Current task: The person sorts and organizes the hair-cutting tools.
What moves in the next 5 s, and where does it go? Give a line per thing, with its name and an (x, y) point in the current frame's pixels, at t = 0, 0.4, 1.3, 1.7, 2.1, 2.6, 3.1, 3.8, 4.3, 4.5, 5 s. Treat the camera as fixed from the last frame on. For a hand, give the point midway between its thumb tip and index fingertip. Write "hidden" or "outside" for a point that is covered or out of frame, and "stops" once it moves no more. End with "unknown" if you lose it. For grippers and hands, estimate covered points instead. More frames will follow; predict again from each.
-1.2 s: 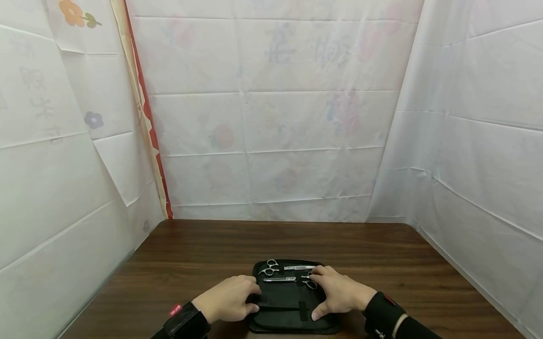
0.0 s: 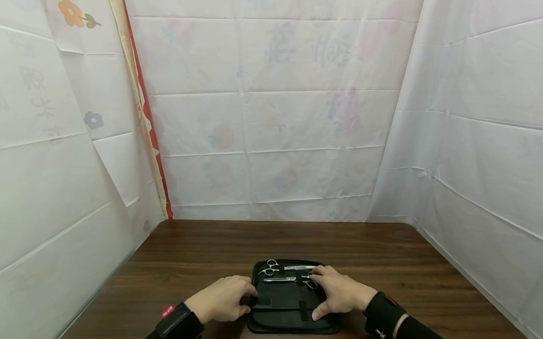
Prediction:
black comb: (271, 302) (274, 303) (285, 304) (283, 303) (281, 303) (281, 303) (284, 303) (290, 303) stops
left hand: (246, 308) (249, 308) (260, 309) (258, 309) (253, 311) (253, 310) (256, 311) (260, 311) stops

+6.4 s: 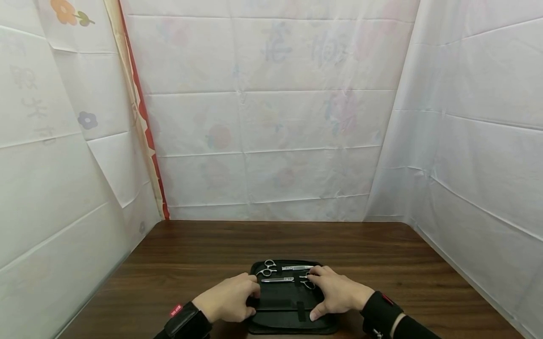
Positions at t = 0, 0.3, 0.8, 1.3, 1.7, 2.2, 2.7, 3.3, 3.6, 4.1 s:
left hand: (249, 311) (252, 307) (253, 296) (252, 271) (252, 263) (253, 265) (252, 266) (251, 263) stops
right hand: (299, 298) (299, 297) (301, 292) (303, 269) (308, 260) (307, 265) (308, 267) (309, 264) (309, 262) (309, 259)

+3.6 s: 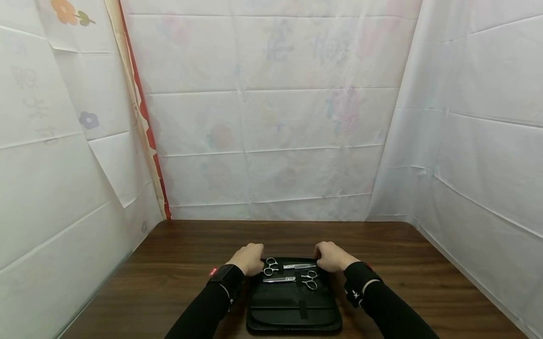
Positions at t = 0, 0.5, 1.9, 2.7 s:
black zippered tool case: (293, 296) (292, 292) (291, 276) (290, 275)
left hand: (253, 262) (254, 260) (254, 243) (255, 244)
right hand: (311, 262) (311, 259) (309, 242) (310, 243)

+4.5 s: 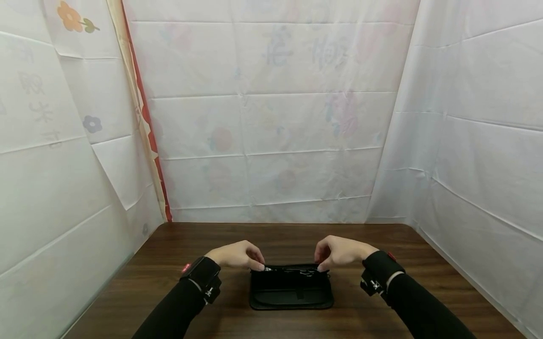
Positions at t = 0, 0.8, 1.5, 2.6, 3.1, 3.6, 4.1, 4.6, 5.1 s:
black zippered tool case: (290, 286) (290, 288) (289, 280) (290, 276) stops
left hand: (255, 269) (258, 284) (258, 280) (262, 279) stops
right hand: (311, 268) (307, 281) (306, 280) (304, 278) (307, 277) (317, 274) (319, 269) stops

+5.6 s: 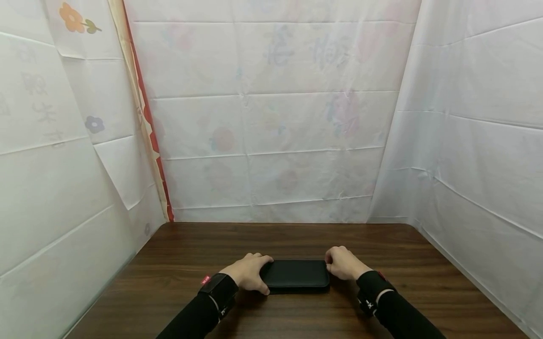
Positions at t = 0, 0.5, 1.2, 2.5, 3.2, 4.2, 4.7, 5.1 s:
right hand: (321, 268) (322, 270) (327, 275) (327, 275) (328, 282) (328, 288) stops

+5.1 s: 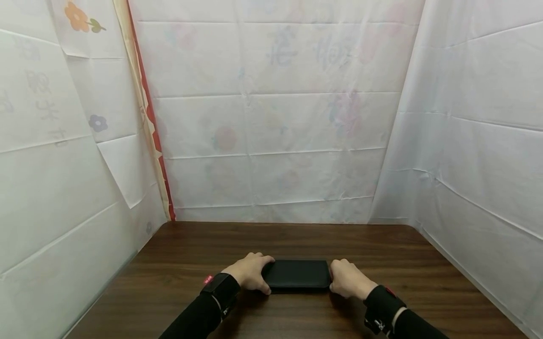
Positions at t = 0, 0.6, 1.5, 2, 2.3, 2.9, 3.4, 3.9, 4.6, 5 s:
right hand: (327, 289) (328, 291) (328, 292) (328, 293) (328, 293) (326, 295) (324, 296) (320, 298) stops

